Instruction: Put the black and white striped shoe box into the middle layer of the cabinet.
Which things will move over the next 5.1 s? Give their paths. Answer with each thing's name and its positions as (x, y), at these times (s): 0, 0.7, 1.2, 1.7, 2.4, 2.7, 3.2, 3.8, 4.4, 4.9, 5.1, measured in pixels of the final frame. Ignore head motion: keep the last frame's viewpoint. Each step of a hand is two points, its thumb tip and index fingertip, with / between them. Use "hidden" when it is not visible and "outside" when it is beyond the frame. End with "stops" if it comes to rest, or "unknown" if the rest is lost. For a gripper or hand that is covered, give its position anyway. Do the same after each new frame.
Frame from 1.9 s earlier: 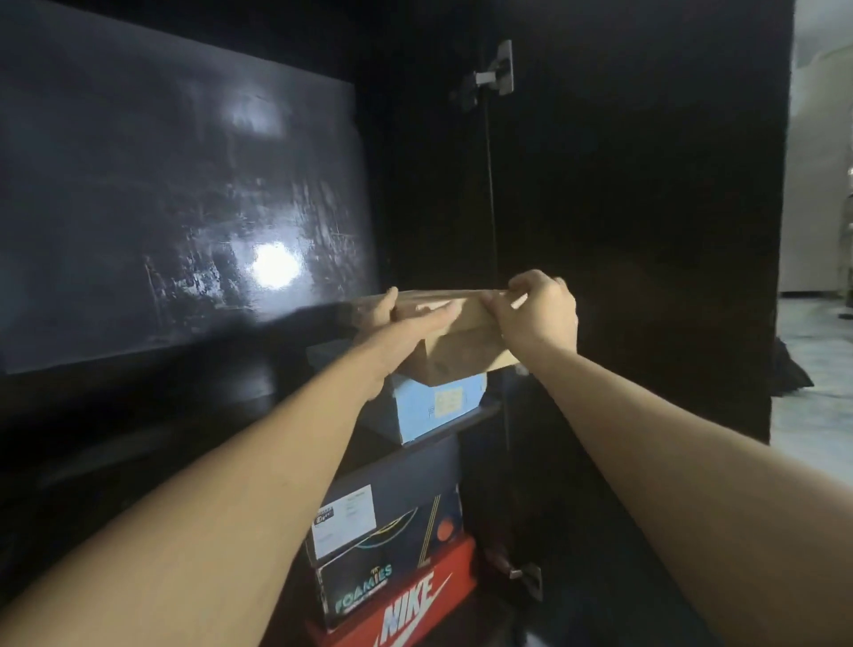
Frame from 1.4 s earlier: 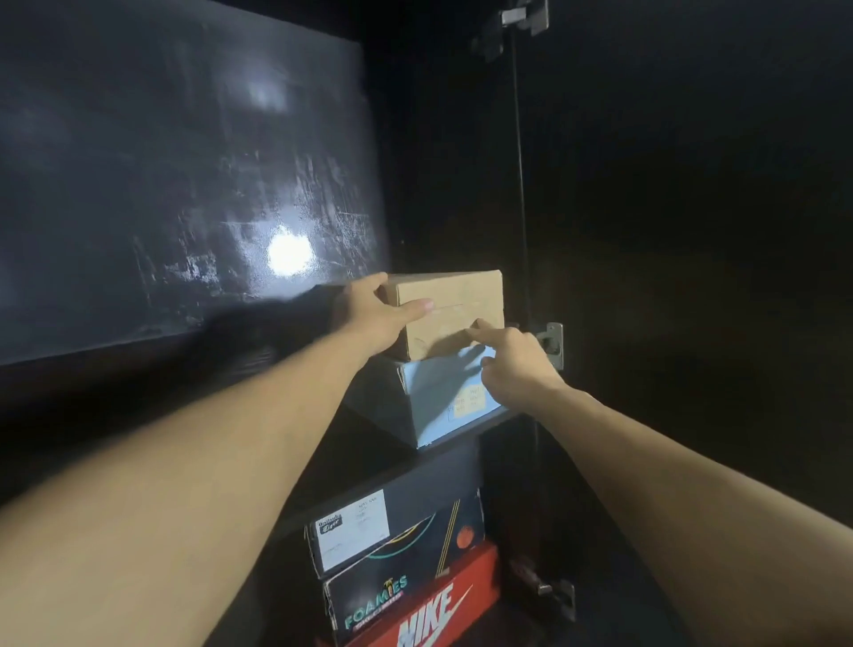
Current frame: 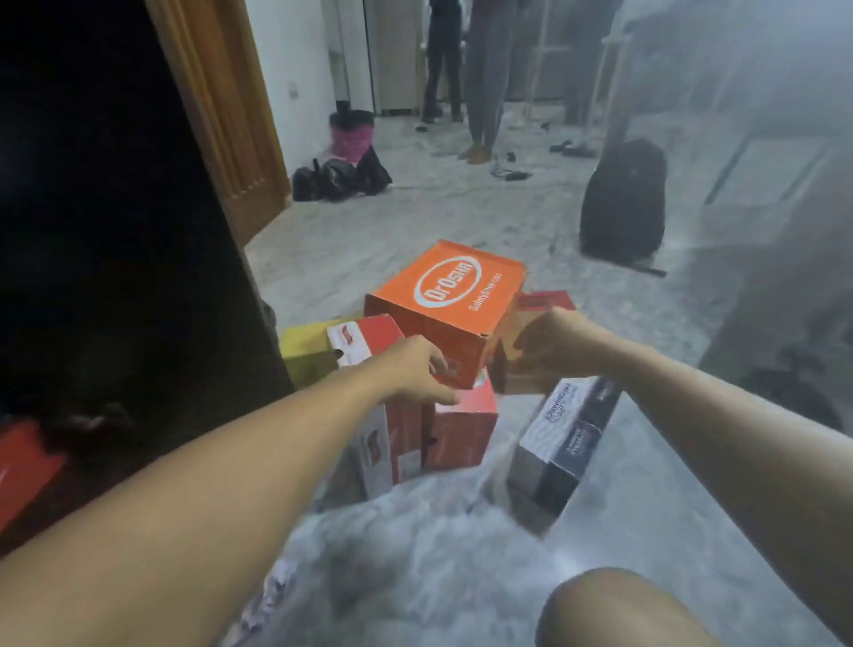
black and white striped shoe box: (564, 440) (578, 418) (578, 439) (575, 443) (614, 417) (647, 376) (506, 285) hidden hidden outside outside
left hand: (463, 400)/(445, 372) (569, 479)/(546, 452) (556, 445)/(545, 470) (570, 476)/(566, 458) (594, 450)/(589, 408) (638, 415)/(609, 352) (439, 184)/(384, 176) outside unknown
right hand: (517, 365)/(522, 365) (584, 465)/(583, 466) (605, 478)/(599, 465) (598, 494)/(613, 459) (623, 466)/(632, 406) (648, 428)/(661, 349) (599, 381)/(566, 202) outside outside outside outside

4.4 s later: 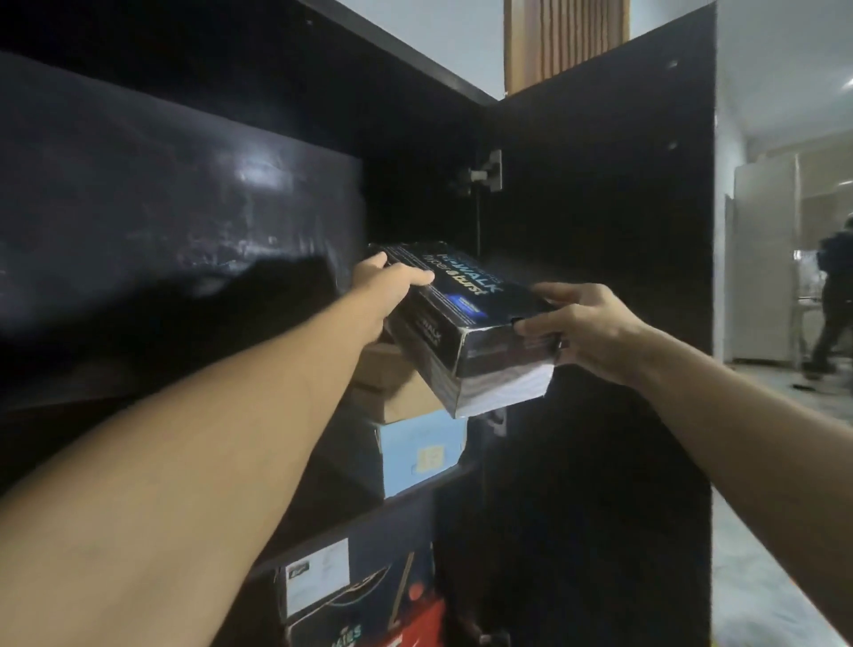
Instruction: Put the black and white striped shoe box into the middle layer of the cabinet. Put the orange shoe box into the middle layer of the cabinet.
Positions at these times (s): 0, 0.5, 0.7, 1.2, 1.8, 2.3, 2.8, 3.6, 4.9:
black and white striped shoe box: (464, 327) (427, 327) (418, 326) (403, 325) (389, 320) stops
left hand: (433, 276)/(386, 255) (438, 298)/(416, 288) (422, 317)/(394, 280) (413, 331)/(359, 279) (655, 533)/(621, 495) outside outside outside unknown
right hand: (520, 337)/(513, 311) (445, 303)/(479, 301) (449, 322)/(455, 313) (456, 376)/(431, 349) (728, 540)/(716, 526) outside outside outside unknown

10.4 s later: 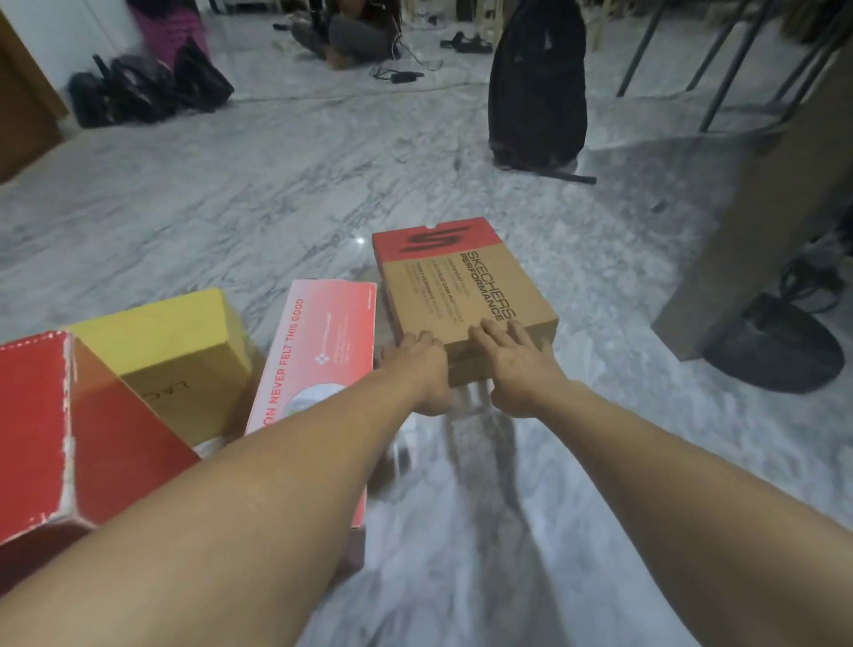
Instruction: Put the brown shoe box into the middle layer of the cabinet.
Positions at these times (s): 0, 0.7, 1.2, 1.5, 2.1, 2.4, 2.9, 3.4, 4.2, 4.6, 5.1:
brown Skechers shoe box with red end: (462, 293) (615, 412) (622, 409) (694, 377) hidden hidden hidden hidden hidden hidden hidden
left hand: (441, 393)/(434, 348) (489, 382)/(467, 345) (511, 397)/(496, 368) (517, 331)/(493, 301) unknown
right hand: (505, 383)/(475, 323) (673, 461)/(689, 441) (684, 450)/(715, 417) (782, 418)/(835, 352) unknown

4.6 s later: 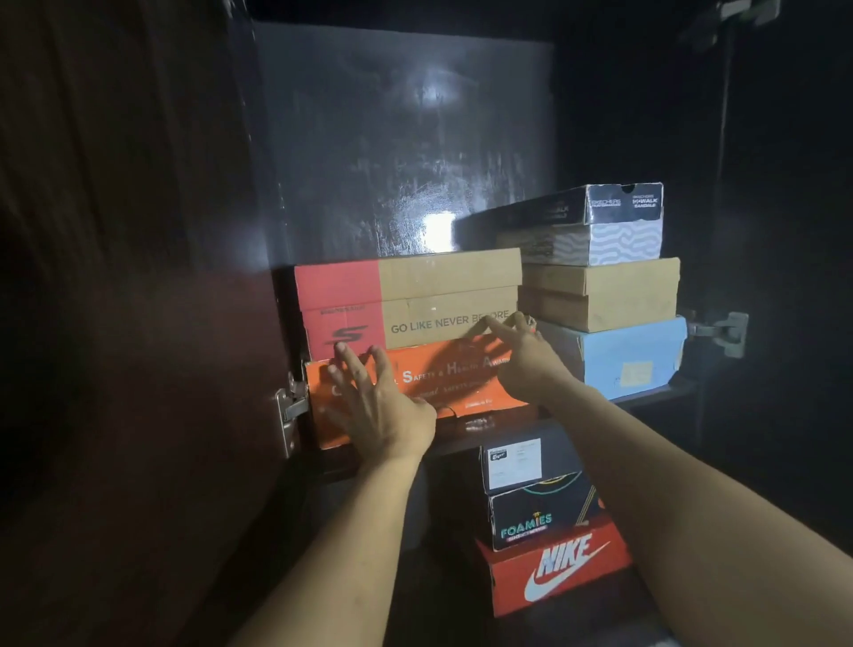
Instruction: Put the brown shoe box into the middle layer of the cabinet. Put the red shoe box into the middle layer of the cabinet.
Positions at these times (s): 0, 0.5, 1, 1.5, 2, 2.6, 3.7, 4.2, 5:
brown Skechers shoe box with red end: (411, 302) (432, 282) stops
left hand: (416, 398)/(372, 341) (473, 384)/(428, 348) outside unknown
right hand: (505, 367)/(484, 319) (541, 367)/(529, 340) outside unknown

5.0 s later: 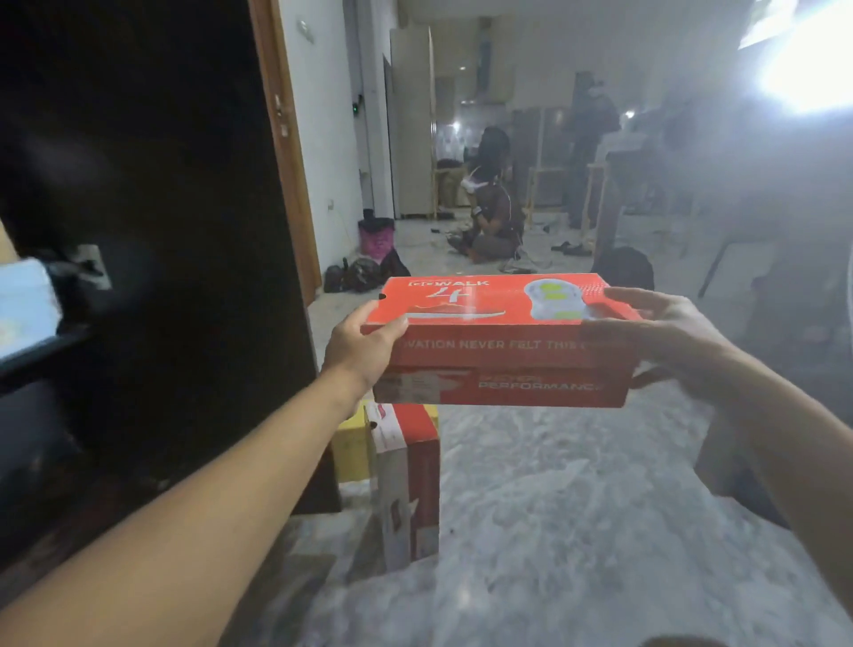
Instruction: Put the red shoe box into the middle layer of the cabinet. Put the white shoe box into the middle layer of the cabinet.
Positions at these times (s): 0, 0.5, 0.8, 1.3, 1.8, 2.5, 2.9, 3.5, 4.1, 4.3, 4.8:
red GoWalk 4 shoe box: (504, 339) (332, 345) (120, 338) outside hidden hidden hidden hidden hidden hidden hidden
white and red Skechers shoe box: (404, 478) (404, 478) (404, 478) (404, 478) (404, 478) (404, 478) (404, 478) (404, 478) (404, 478) (407, 467) (476, 477)
left hand: (402, 309)/(388, 296) (184, 316)/(162, 303) outside unknown
right hand: (582, 326)/(594, 291) (416, 311)/(425, 279) (246, 284)/(269, 254) outside outside outside outside (269, 347)/(274, 332) (402, 444)/(395, 421) (378, 464)/(392, 436) (516, 464)/(526, 448)

